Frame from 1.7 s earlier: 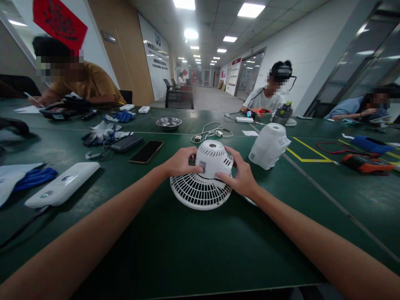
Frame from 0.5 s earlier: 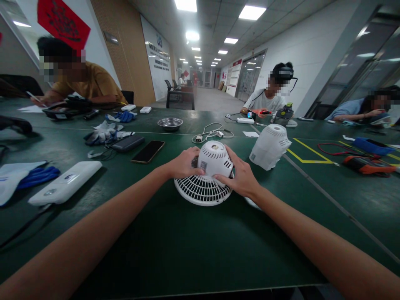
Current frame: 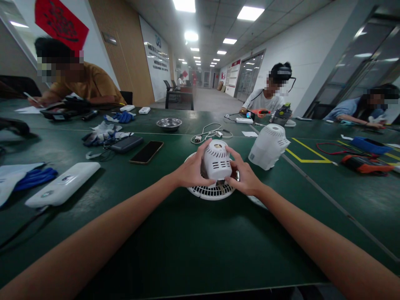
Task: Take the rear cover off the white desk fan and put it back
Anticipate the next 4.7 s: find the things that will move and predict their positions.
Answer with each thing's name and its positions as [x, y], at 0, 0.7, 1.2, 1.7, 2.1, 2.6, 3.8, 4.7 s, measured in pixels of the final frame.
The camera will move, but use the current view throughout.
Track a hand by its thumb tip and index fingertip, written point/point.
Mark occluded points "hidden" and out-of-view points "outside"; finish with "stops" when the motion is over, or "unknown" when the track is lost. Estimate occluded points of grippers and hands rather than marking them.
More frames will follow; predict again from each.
white desk fan grille with motor: [211, 180] [210, 180] [210, 179] [210, 172] [212, 161] [216, 163] [204, 159] [206, 159]
small white vented rear cover: [217, 161] [216, 162] [219, 159] [224, 154] [229, 165] [241, 153] [244, 159] hidden
tall white plastic housing: [269, 147] [269, 147] [269, 147] [269, 147] [269, 147] [269, 147] [274, 129] [280, 141]
left hand: [214, 184]/[211, 138] [210, 187]/[211, 141] [213, 175]/[211, 141] [188, 146]/[194, 149] [199, 154]/[198, 154] [201, 156]/[199, 156] [194, 155]/[191, 154] [194, 155]/[192, 154]
right hand: [224, 179]/[225, 147] [225, 180]/[222, 150] [218, 178]/[226, 144] [226, 172]/[237, 142] [233, 160]/[224, 162] [239, 159]/[250, 143] [259, 146]/[275, 141] [273, 151]/[288, 144]

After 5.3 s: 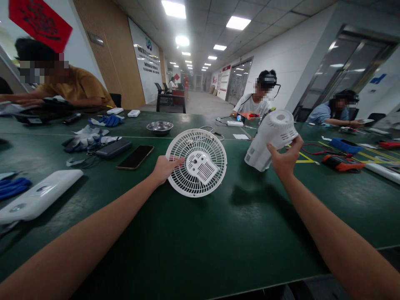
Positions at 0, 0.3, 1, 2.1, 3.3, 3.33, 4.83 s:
white desk fan grille with motor: [196, 163] [197, 163] [197, 163] [196, 179] [197, 179] [197, 178] [197, 191]
small white vented rear cover: hidden [235, 145] [230, 155] [228, 155] [220, 148] [219, 148] [209, 166]
tall white plastic housing: [271, 140] [264, 149] stops
left hand: [185, 159]/[183, 158] [186, 158]/[183, 159] [184, 158]/[182, 160] [184, 159]/[187, 161] [184, 159]/[187, 160] [184, 159]/[187, 160] [198, 181]/[204, 163]
right hand: [266, 145]/[289, 134] [231, 159]/[242, 152] [225, 160]/[227, 150] [211, 182]/[215, 156] [229, 157]/[229, 148] [226, 159]/[230, 146] [212, 182]/[214, 151]

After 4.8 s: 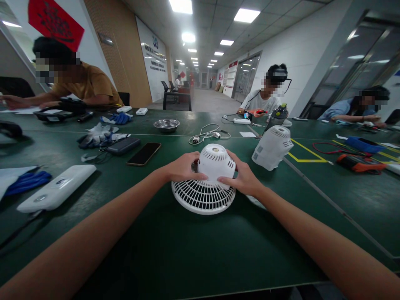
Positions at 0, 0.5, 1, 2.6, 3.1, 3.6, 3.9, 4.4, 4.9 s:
white desk fan grille with motor: [203, 188] [207, 184] [211, 183] [210, 164] [211, 161] [211, 164] [200, 158] stops
small white vented rear cover: [216, 164] [218, 165] [217, 165] [231, 147] [229, 165] [245, 151] [246, 156] [242, 156] [242, 156]
tall white plastic housing: [273, 148] [273, 148] [273, 148] [273, 148] [273, 148] [273, 148] [273, 148] [271, 145] [264, 138]
left hand: [205, 179]/[210, 161] [204, 173]/[211, 152] [213, 185]/[215, 146] [179, 141]/[191, 146] [196, 156]/[195, 157] [198, 157]/[195, 158] [190, 155]/[187, 155] stops
right hand: [219, 180]/[221, 149] [223, 182]/[228, 146] [224, 183]/[224, 150] [230, 160]/[233, 151] [234, 160]/[218, 166] [240, 159]/[251, 144] [246, 160]/[249, 148] [263, 156]/[277, 149] [255, 146]/[272, 140]

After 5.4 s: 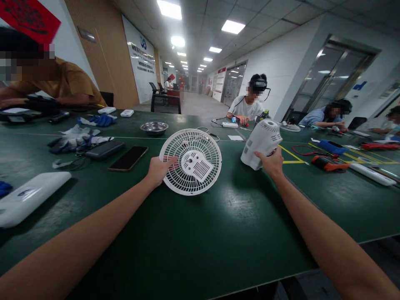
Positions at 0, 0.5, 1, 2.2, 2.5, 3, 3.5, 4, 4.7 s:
white desk fan grille with motor: [191, 162] [190, 162] [192, 161] [191, 162] [196, 159] [190, 180] stops
small white vented rear cover: [228, 159] [228, 159] [228, 159] [228, 159] [228, 159] [228, 159] [220, 156] [224, 153] [201, 163]
left hand: [177, 158]/[175, 158] [177, 158]/[175, 158] [178, 158]/[175, 158] [177, 155]/[175, 158] [166, 147]/[177, 152] [178, 160]/[180, 156] stops
right hand: [255, 153]/[269, 147] [264, 148]/[276, 143] [263, 146]/[285, 136] [211, 164]/[202, 167] unknown

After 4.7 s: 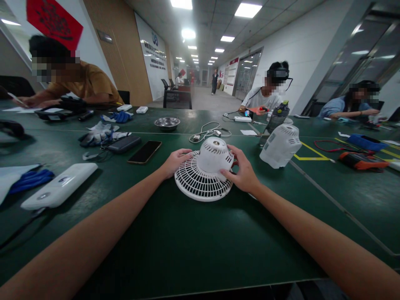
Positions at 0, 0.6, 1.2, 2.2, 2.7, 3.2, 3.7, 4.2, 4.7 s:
white desk fan grille with motor: [203, 176] [204, 186] [203, 186] [210, 182] [209, 182] stops
left hand: [193, 156]/[194, 151] [202, 173]/[206, 157] [204, 176]/[209, 160] [213, 185]/[213, 139] [210, 186]/[212, 143] [208, 187]/[212, 146] [210, 182]/[210, 145] [209, 177]/[207, 142] [209, 178]/[205, 142]
right hand: [221, 171]/[226, 146] [220, 176]/[224, 150] [218, 176]/[223, 152] [226, 180]/[224, 147] [225, 183]/[221, 150] [225, 183]/[221, 151] [221, 182]/[221, 148] [221, 181]/[217, 150] [220, 182]/[213, 156]

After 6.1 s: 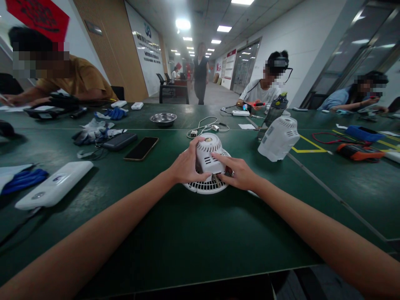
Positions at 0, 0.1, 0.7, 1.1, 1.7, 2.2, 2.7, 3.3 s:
white desk fan grille with motor: [206, 175] [206, 175] [206, 174] [205, 174] [205, 164] [208, 155] [209, 158] [201, 154]
small white vented rear cover: [210, 154] [210, 154] [209, 153] [209, 154] [216, 147] [225, 158] [239, 142] [248, 148]
left hand: [209, 175]/[205, 139] [209, 175]/[205, 139] [208, 173]/[204, 138] [208, 175]/[204, 137] [186, 143]/[187, 142] [192, 145]/[193, 148] [194, 149]/[192, 152] [189, 149]/[187, 151]
right hand: [220, 176]/[212, 153] [220, 175]/[214, 152] [222, 172]/[214, 153] [221, 176]/[214, 154] [219, 164]/[228, 138] [231, 149]/[214, 155] [234, 149]/[241, 134] [272, 139]/[289, 122]

